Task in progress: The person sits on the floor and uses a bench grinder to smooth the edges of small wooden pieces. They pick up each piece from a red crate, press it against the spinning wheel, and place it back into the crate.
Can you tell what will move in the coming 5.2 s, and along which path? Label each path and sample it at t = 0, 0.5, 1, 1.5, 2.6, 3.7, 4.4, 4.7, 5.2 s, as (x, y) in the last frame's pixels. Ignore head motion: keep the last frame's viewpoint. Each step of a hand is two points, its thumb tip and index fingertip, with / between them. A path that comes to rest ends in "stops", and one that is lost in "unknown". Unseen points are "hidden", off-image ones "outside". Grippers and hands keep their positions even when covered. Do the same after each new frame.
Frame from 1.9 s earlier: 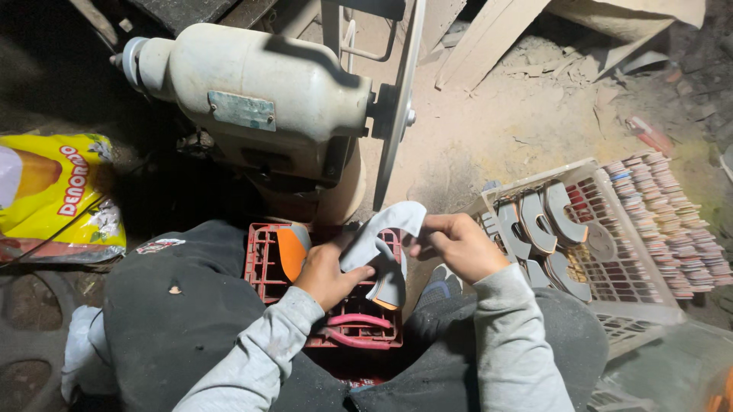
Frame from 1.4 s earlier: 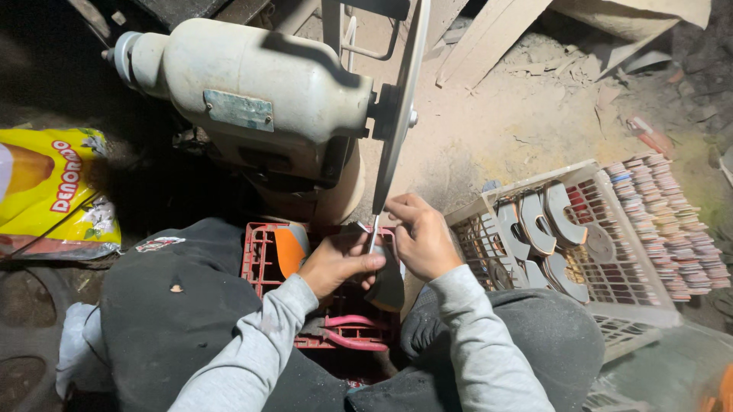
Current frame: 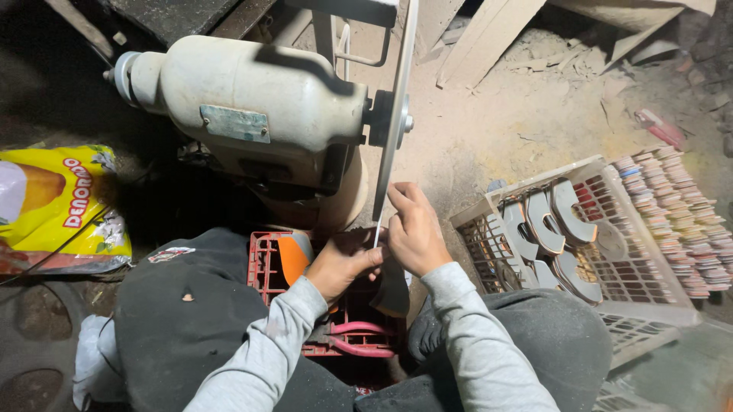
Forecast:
gray curved wooden piece: (379, 223) (383, 233) (377, 246) (379, 222) (384, 227) (403, 285) stops
orange curved wooden piece: (292, 260) (292, 260) (292, 260) (292, 260) (292, 260) (291, 263) (328, 277) (382, 278) (385, 206)
left hand: (384, 253)/(389, 242) (376, 291)/(379, 258) (368, 290)/(367, 257) (380, 257)/(384, 246) (383, 276)/(382, 255) (307, 303)/(321, 284) (344, 304)/(337, 284) (365, 308)/(356, 255) (383, 251)/(382, 257)
right hand: (401, 216)/(386, 182) (401, 241)/(387, 215) (406, 256)/(387, 231) (398, 215)/(385, 181) (395, 240)/(387, 210) (408, 250)/(408, 242) (368, 276)/(374, 256) (402, 258)/(403, 255) (404, 205)/(392, 180)

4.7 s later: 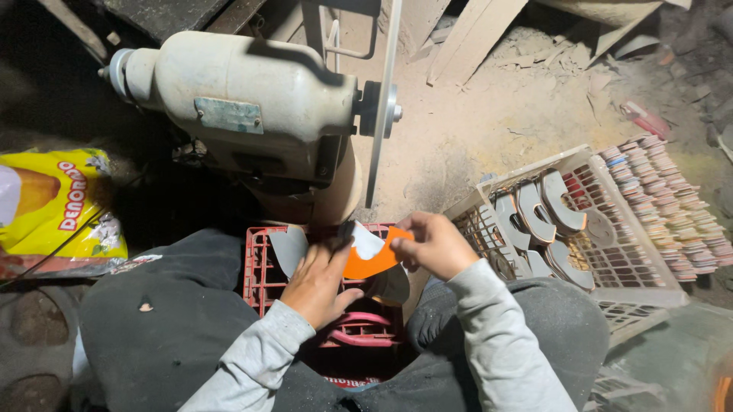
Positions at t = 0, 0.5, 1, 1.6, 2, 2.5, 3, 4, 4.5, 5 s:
orange curved wooden piece: (376, 262) (378, 190) (381, 237) (374, 207) (383, 220) (375, 199) (389, 243) (371, 200) (370, 227) (369, 211)
left hand: (359, 291)/(350, 241) (376, 237)/(375, 243) (370, 277)/(362, 247) (375, 245)/(380, 234) (378, 267)/(378, 240) (372, 244)/(378, 237) (404, 318)/(381, 295) (385, 230)/(384, 222) (386, 287)/(369, 254) (382, 241)/(384, 229)
right hand: (394, 242)/(396, 240) (395, 190)/(382, 167) (407, 225)/(388, 216) (390, 206)/(375, 170) (405, 218)/(388, 199) (390, 212)/(375, 170) (400, 270)/(390, 223) (399, 188)/(378, 162) (405, 225)/(385, 218) (394, 196)/(375, 173)

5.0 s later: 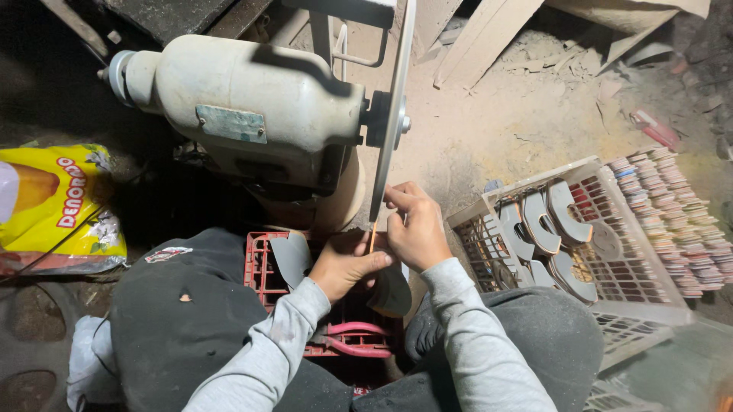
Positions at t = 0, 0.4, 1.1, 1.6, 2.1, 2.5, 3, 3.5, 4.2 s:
orange curved wooden piece: (373, 231) (374, 244) (373, 253) (402, 247) (374, 230) (377, 248) (374, 228) (381, 251) (372, 250)
left hand: (386, 259)/(388, 246) (383, 301)/(370, 269) (385, 306)/(370, 272) (393, 292)/(383, 256) (379, 257)/(383, 236) (375, 298)/(371, 265) (380, 254)/(382, 240) (365, 302)/(362, 267) (374, 306)/(375, 273)
right hand: (399, 214)/(381, 189) (406, 242)/(390, 232) (400, 254)/(384, 241) (412, 236)/(405, 233) (398, 209)/(381, 185) (406, 248)/(382, 232) (396, 210)/(382, 180) (405, 257)/(387, 246) (395, 253)/(379, 229)

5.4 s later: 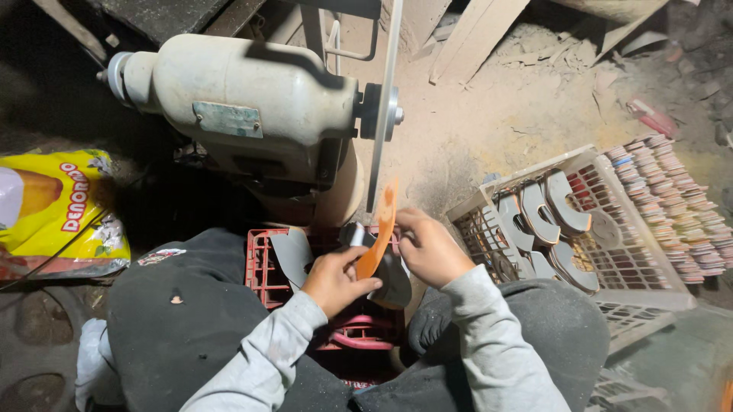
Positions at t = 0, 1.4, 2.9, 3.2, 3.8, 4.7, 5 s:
orange curved wooden piece: (384, 232) (383, 231) (370, 235) (374, 222) (371, 233) (375, 217) (369, 230)
left hand: (376, 286)/(369, 256) (387, 275)/(372, 232) (378, 284)/(369, 250) (382, 248)/(388, 233) (376, 284)/(360, 252) (382, 264)/(383, 246) (376, 263)/(385, 247)
right hand: (405, 241)/(384, 221) (422, 209)/(411, 196) (406, 237)/(386, 222) (398, 206)/(381, 183) (421, 240)/(396, 231) (402, 218)/(387, 204) (391, 220)/(374, 200)

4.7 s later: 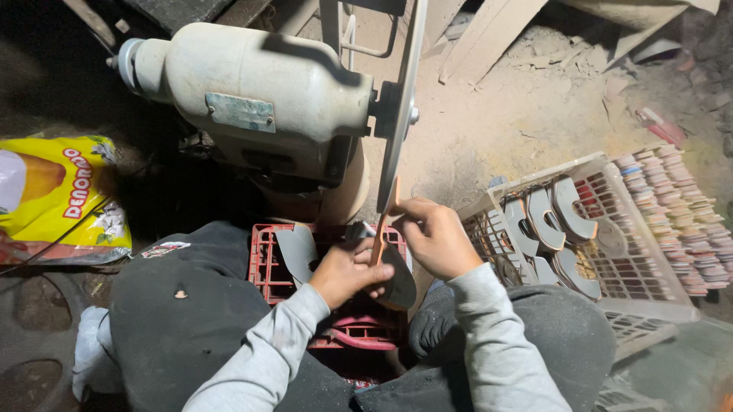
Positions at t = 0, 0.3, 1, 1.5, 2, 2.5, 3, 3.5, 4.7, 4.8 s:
orange curved wooden piece: (384, 221) (379, 228) (390, 241) (396, 259) (415, 233) (399, 211) (414, 208) (403, 215) (411, 254) (413, 258)
left hand: (389, 269)/(390, 250) (384, 267)/(392, 252) (380, 286)/(360, 260) (376, 279)/(383, 244) (402, 283)/(389, 240) (386, 256)/(391, 228) (389, 265)/(390, 232) (384, 255)/(391, 242) (385, 309)/(371, 284) (391, 310)/(372, 286)
right hand: (412, 223)/(396, 209) (401, 225)/(383, 204) (433, 236)/(411, 229) (411, 255)/(406, 239) (407, 234)/(419, 232) (407, 209)/(395, 176) (416, 217)/(401, 196) (400, 216)/(388, 178) (417, 269)/(396, 244) (416, 265)/(401, 245)

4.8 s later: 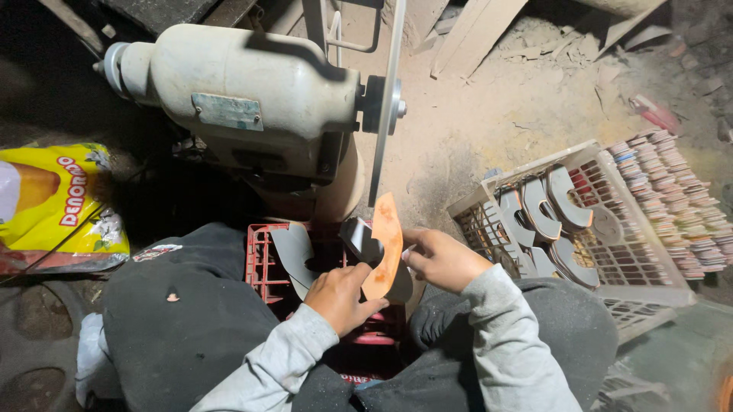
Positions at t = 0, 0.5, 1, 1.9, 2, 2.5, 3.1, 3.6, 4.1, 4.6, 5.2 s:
orange curved wooden piece: (389, 246) (386, 249) (417, 268) stops
gray curved wooden piece: (292, 254) (292, 254) (295, 256) (391, 234) (387, 214) (381, 204) (381, 189) (390, 230) (381, 193) (387, 219) (376, 222)
left hand: (384, 304)/(364, 281) (326, 270)/(319, 254) (304, 289)/(312, 277) (383, 281)/(378, 257) (384, 261)/(381, 246) (384, 251)/(387, 236) (381, 235)/(384, 226) (379, 279)/(374, 244) (378, 244)/(383, 235) (380, 272)/(378, 244) (379, 275)/(384, 255)
right hand: (407, 257)/(392, 239) (399, 245)/(395, 232) (401, 241)/(403, 225) (415, 199)/(403, 192) (404, 200)/(392, 188) (401, 205)/(383, 180) (398, 190)/(385, 157) (415, 223)/(398, 211) (392, 203)/(382, 162) (410, 221)/(393, 200) (392, 231)/(375, 198)

